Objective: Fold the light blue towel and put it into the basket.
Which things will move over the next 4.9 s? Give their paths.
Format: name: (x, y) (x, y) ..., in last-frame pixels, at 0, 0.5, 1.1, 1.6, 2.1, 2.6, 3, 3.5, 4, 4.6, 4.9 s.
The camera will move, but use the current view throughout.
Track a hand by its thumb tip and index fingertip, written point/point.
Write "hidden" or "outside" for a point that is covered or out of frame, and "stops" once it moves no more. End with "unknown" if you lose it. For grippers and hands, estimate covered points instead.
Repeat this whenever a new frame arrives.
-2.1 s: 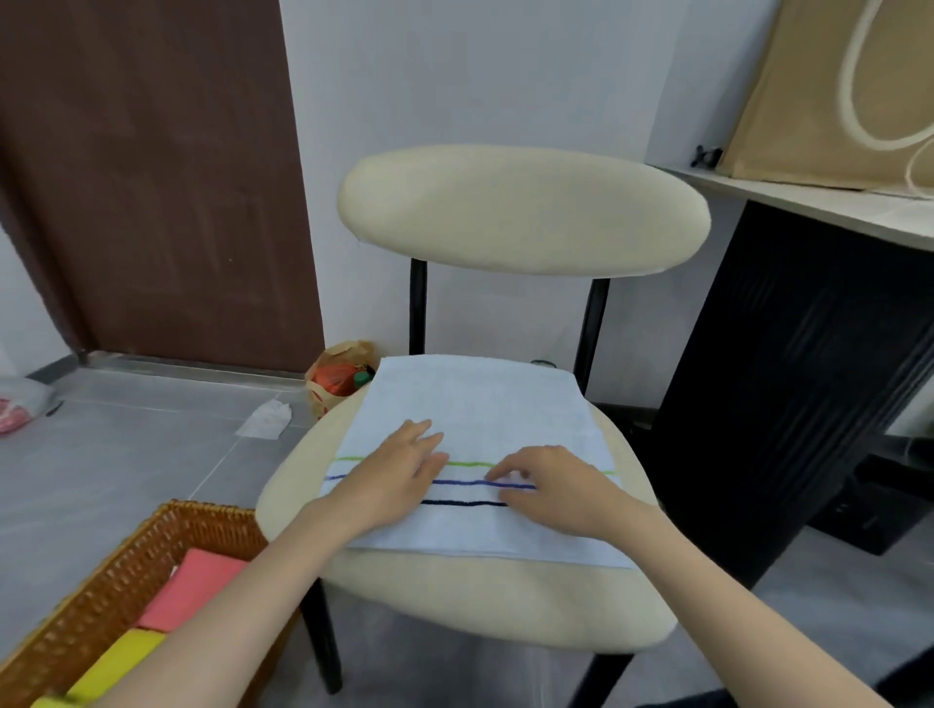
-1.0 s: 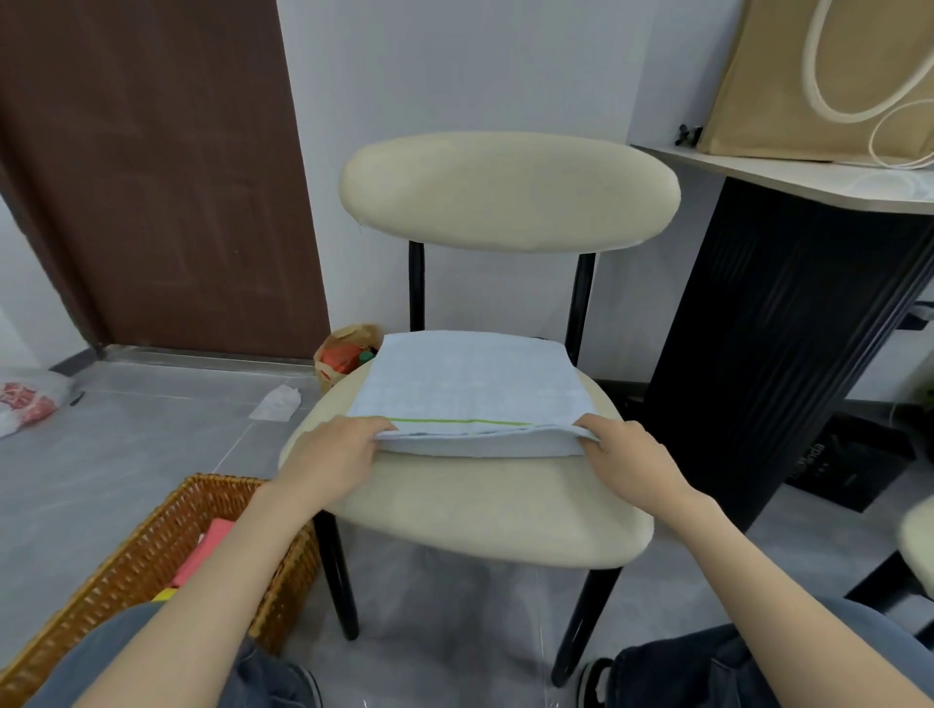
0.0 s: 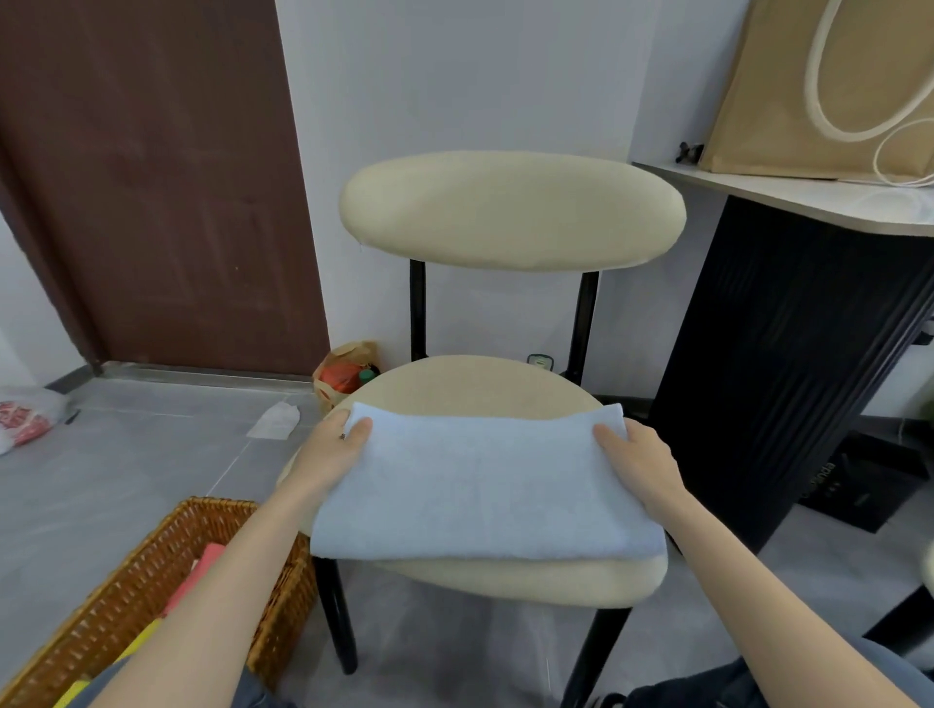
light blue towel: (486, 485) (478, 480) (479, 479) (478, 478) (475, 480) (478, 474) (484, 465) (499, 482) (501, 473) (529, 454) (538, 398)
left hand: (367, 414)/(363, 415) (365, 414)/(354, 404) (368, 400)/(362, 391) (450, 459)/(444, 425) (382, 454)/(360, 428) (374, 457)/(369, 435) (419, 467)/(409, 488) (439, 464)/(401, 491) (441, 478)/(433, 475) (476, 436)/(453, 425) (459, 373)/(463, 359)
right hand: (601, 429)/(596, 439) (586, 419)/(590, 424) (573, 421)/(585, 395) (488, 470)/(487, 440) (538, 472)/(538, 442) (515, 560)/(473, 538) (574, 468)/(534, 434) (558, 474)/(617, 501) (563, 494)/(559, 488) (606, 442)/(606, 450) (611, 383)/(620, 353)

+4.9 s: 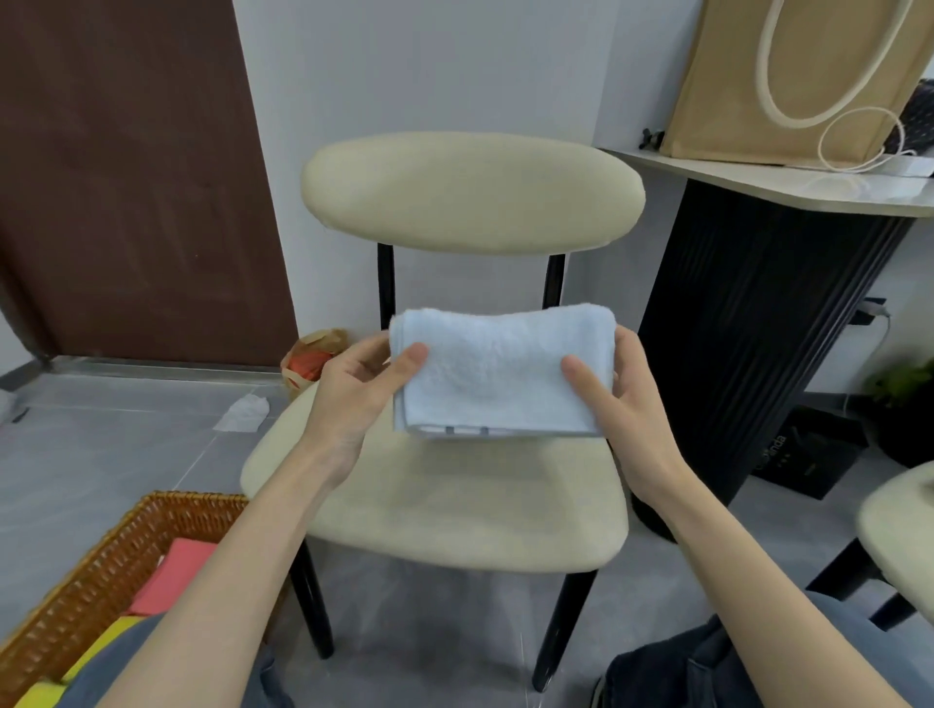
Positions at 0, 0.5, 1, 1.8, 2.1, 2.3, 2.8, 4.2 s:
light blue towel: (501, 371) (478, 469) (471, 463) (478, 475) (477, 474) (476, 476) (470, 480) (472, 418)
left hand: (422, 347)/(427, 335) (407, 360)/(413, 359) (419, 393)/(413, 391) (413, 413)/(412, 408) (410, 411)/(413, 408) (409, 411)/(401, 422) (444, 417)/(432, 388) (421, 414)/(406, 386)
right hand: (569, 354)/(578, 325) (522, 371)/(517, 367) (509, 393)/(520, 382) (521, 408)/(523, 368) (526, 403)/(516, 380) (523, 409)/(512, 386) (476, 421)/(473, 392) (523, 425)/(522, 387)

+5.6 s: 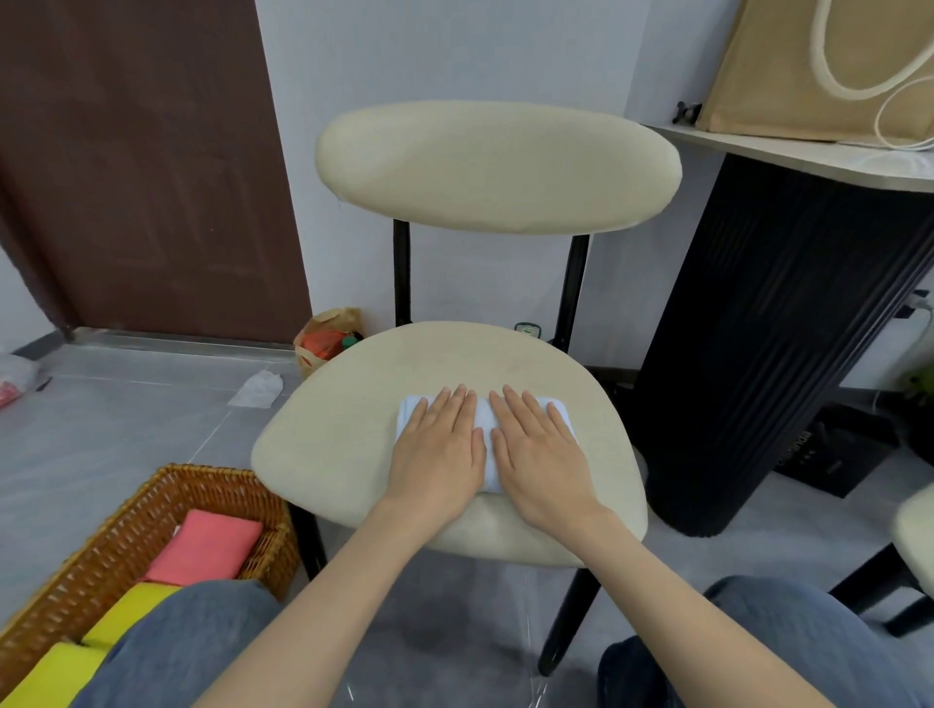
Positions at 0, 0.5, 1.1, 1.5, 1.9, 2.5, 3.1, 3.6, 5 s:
light blue towel: (487, 442) (484, 443) (485, 438) (482, 428) (420, 397) (73, 434) outside (29, 649) (62, 699)
left hand: (477, 422)/(468, 380) (449, 420)/(418, 386) (440, 412)/(409, 419) (421, 396)/(416, 395) (355, 344)/(357, 336) (64, 378)/(83, 379) outside (3, 608)/(14, 593) outside/(74, 636)
right hand: (500, 435)/(498, 409) (528, 429)/(530, 403) (520, 410)/(548, 420) (539, 395)/(554, 397) (501, 365)/(517, 359) (247, 371)/(283, 368) (117, 536)/(156, 521) (117, 645)/(141, 629) outside/(107, 661)

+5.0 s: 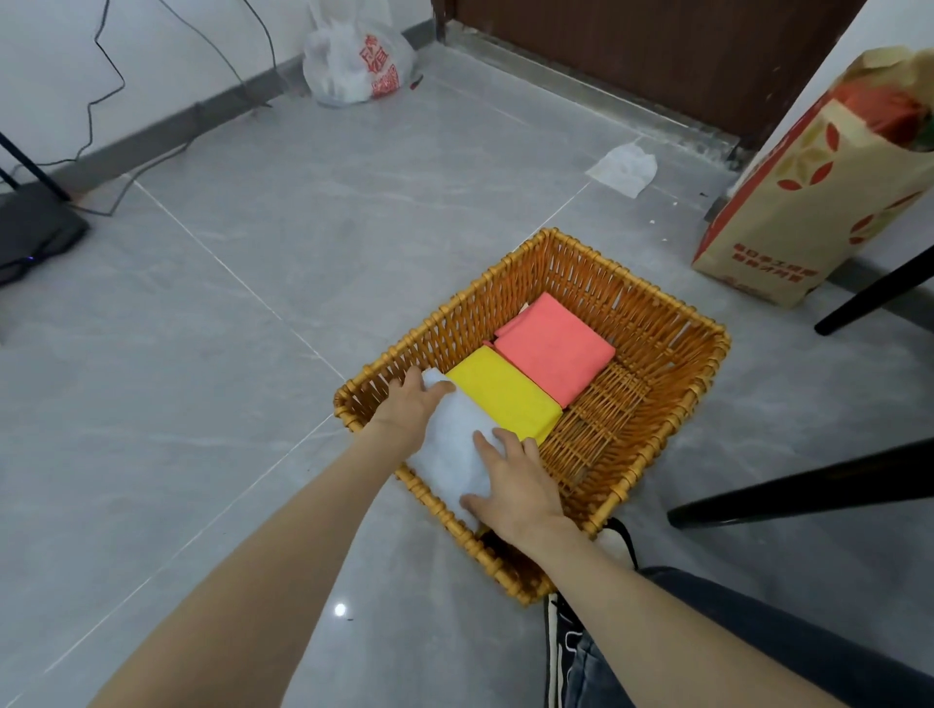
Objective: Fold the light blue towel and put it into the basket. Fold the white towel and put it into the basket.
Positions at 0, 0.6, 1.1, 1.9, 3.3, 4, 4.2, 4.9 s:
light blue towel: (451, 444) (466, 453) (507, 462) stops
left hand: (403, 419)/(449, 374) (409, 406)/(442, 368) (626, 239)/(647, 165) unknown
right hand: (462, 488)/(478, 422) (523, 450)/(512, 422) outside/(868, 162) unknown

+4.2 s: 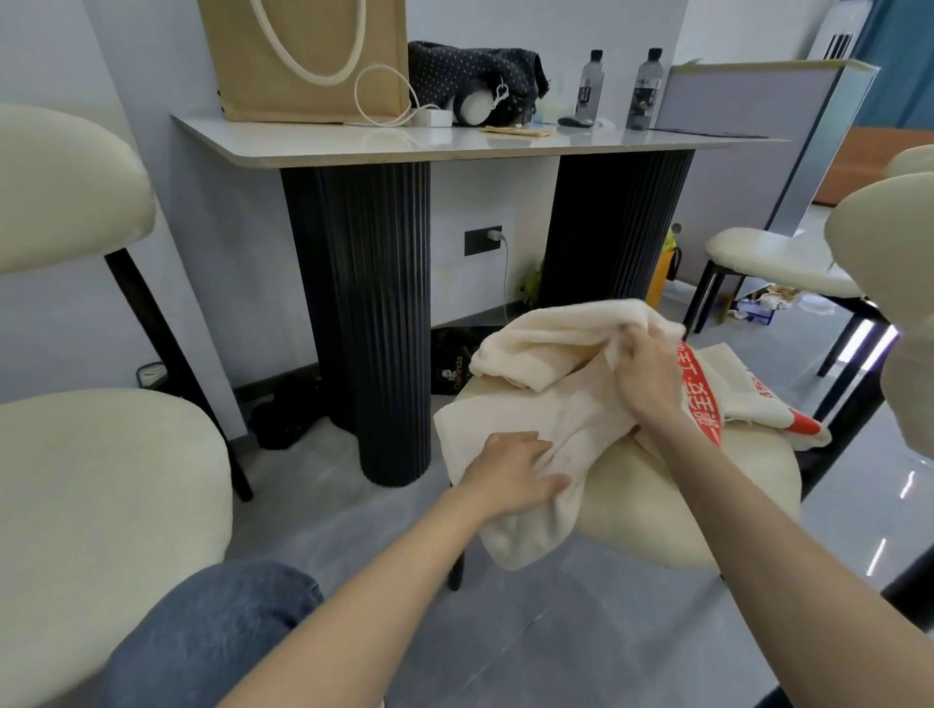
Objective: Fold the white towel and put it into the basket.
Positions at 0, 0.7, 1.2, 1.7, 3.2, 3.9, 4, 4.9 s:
white towel with red stripe: (606, 350) (357, 244) outside outside outside outside outside outside
left hand: (567, 471)/(548, 434) (400, 287)/(311, 196) outside outside outside outside outside outside
right hand: (629, 344)/(625, 329) (411, 132)/(355, 86) outside outside outside (135, 464)/(155, 420) (143, 404)/(153, 415) outside

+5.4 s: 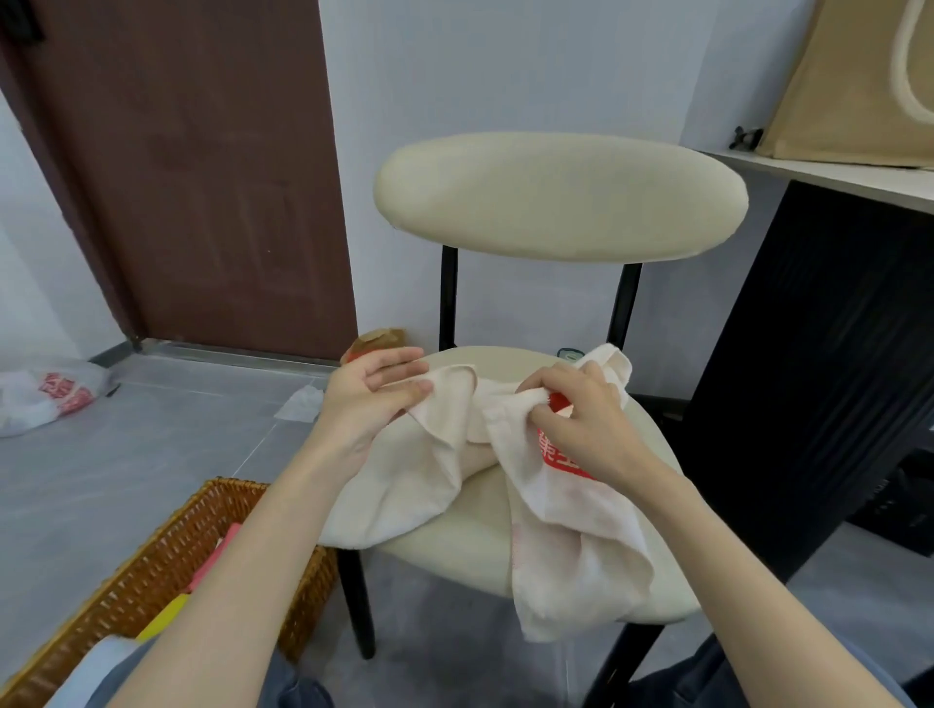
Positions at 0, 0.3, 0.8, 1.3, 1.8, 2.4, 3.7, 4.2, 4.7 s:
white towel with red stripe: (489, 460) (483, 466) (488, 457) (491, 471) (497, 467) (500, 465) (393, 410) (434, 323) (484, 379)
left hand: (433, 384)/(425, 352) (470, 392)/(465, 353) (458, 378)/(458, 368) (455, 375)/(450, 374) (478, 387)/(473, 389) (484, 372)/(495, 380) (249, 156)/(266, 158) outside/(125, 8) outside/(116, 5)
right hand: (534, 404)/(513, 405) (493, 422)/(477, 358) (521, 391)/(522, 383) (502, 438)/(486, 443) (494, 382)/(490, 398) (498, 368)/(501, 383) (606, 439)/(583, 395) (760, 144)/(753, 185) outside/(926, 79)

